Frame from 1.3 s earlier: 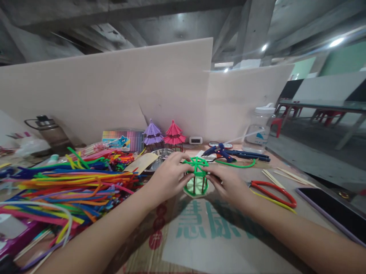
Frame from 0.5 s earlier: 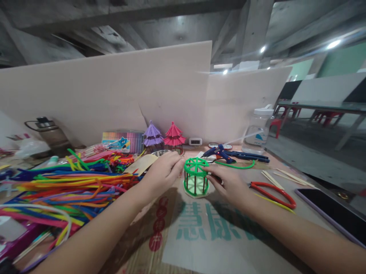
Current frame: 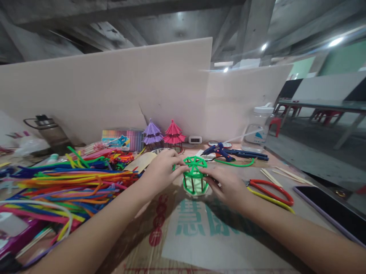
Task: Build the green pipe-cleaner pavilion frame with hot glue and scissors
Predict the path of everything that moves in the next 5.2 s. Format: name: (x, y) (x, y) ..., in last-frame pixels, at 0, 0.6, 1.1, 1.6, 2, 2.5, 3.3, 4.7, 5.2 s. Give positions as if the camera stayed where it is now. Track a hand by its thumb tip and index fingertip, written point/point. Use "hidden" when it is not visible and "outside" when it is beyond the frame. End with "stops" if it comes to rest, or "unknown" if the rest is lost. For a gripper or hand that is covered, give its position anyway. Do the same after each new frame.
red and yellow handled scissors: (260, 189) (260, 189) (260, 189) (260, 189) (260, 189) (260, 189) (260, 189) (261, 176) (232, 176)
left hand: (188, 168)/(184, 169) (185, 162)/(185, 164) (196, 175)/(194, 175) (197, 176)/(196, 173) (197, 175)/(194, 174) (197, 175)/(194, 175) (196, 174)/(194, 174) (197, 189)/(198, 167) (201, 184)/(194, 168)
right hand: (206, 178)/(198, 172) (206, 177)/(199, 172) (207, 177)/(199, 172) (208, 177)/(201, 172) (207, 179)/(202, 172) (208, 178)/(202, 172) (224, 168)/(223, 167) (251, 176)/(250, 163) (224, 178)/(227, 165)

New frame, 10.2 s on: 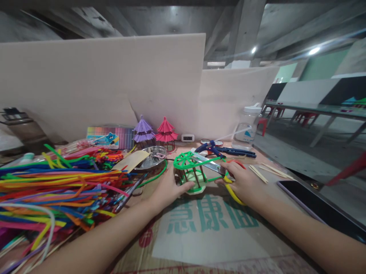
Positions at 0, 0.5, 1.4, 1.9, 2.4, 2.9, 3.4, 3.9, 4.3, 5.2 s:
red and yellow handled scissors: (224, 173) (226, 171) (226, 170) (226, 170) (225, 169) (228, 163) (228, 172) hidden hidden (246, 174)
left hand: (194, 181)/(186, 165) (192, 178)/(186, 164) (195, 183)/(188, 165) (195, 183)/(189, 166) (198, 186)/(192, 167) (194, 182)/(189, 164) (185, 183)/(186, 158) (189, 171)/(191, 166) (190, 172)/(193, 171) (188, 172)/(190, 170)
right hand: (218, 179)/(219, 168) (219, 173)/(222, 164) (219, 174)/(221, 163) (222, 173)/(221, 164) (218, 173)/(220, 163) (221, 166)/(223, 157) (231, 173)/(225, 167) (206, 178)/(209, 175) (204, 171)/(194, 164) (202, 170)/(195, 171)

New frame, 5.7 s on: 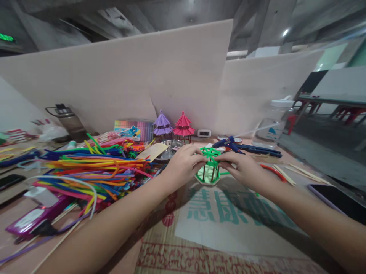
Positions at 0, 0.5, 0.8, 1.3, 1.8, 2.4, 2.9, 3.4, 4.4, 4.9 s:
green pipe-cleaner pavilion frame: (208, 166) (209, 165) (209, 164) (210, 164) (210, 163) (210, 164) (208, 162) (199, 157) stops
blue hot glue gun: (228, 143) (228, 143) (228, 143) (228, 143) (228, 143) (229, 143) (232, 139) (245, 152) (239, 166) (236, 168)
left hand: (207, 163)/(208, 163) (207, 161)/(208, 162) (206, 162)/(209, 160) (207, 162)/(210, 161) (205, 162)/(208, 160) (204, 163)/(205, 161) (204, 161)/(206, 161) (196, 155)/(199, 157) stops
right hand: (220, 163)/(212, 162) (220, 162)/(212, 161) (220, 162)/(212, 159) (219, 161)/(212, 160) (222, 164)/(218, 161) (237, 148)/(235, 142) (229, 147)/(231, 146) (233, 156)/(227, 154) (233, 169)/(230, 173) (227, 173)/(231, 177)

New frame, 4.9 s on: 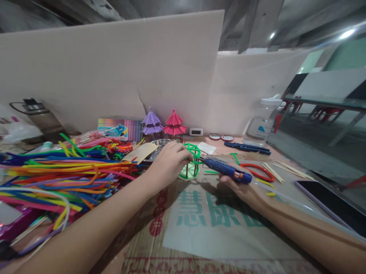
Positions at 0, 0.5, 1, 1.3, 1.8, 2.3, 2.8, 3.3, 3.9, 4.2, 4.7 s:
blue hot glue gun: (228, 170) (227, 170) (228, 169) (228, 169) (227, 169) (228, 169) (241, 152) (219, 139) (216, 143) (221, 142) (221, 142)
right hand: (219, 175)/(223, 178) (218, 176)/(224, 179) (220, 174)/(224, 179) (220, 174)/(223, 180) (219, 173)/(225, 178) (219, 173)/(219, 175) (234, 152)/(229, 165) (217, 141)/(220, 146) (217, 146)/(220, 150) (229, 154)/(230, 152) (209, 167)/(210, 163)

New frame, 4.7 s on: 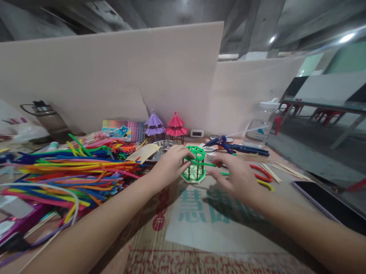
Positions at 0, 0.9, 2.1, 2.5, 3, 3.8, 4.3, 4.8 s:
loose green pipe cleaner: (235, 159) (235, 159) (235, 159) (235, 159) (235, 159) (235, 159) (235, 159) (224, 152)
left hand: (190, 162)/(192, 160) (193, 164)/(195, 163) (200, 166)/(198, 165) (198, 164)/(198, 157) (184, 148)/(181, 157) (188, 161)/(188, 153) (185, 160)/(185, 163) (185, 157)/(187, 159)
right hand: (209, 167)/(210, 163) (211, 161)/(207, 162) (205, 167)/(200, 162) (206, 163)/(202, 161) (208, 164)/(203, 161) (220, 156)/(215, 155) (214, 167)/(210, 163) (224, 151)/(225, 154)

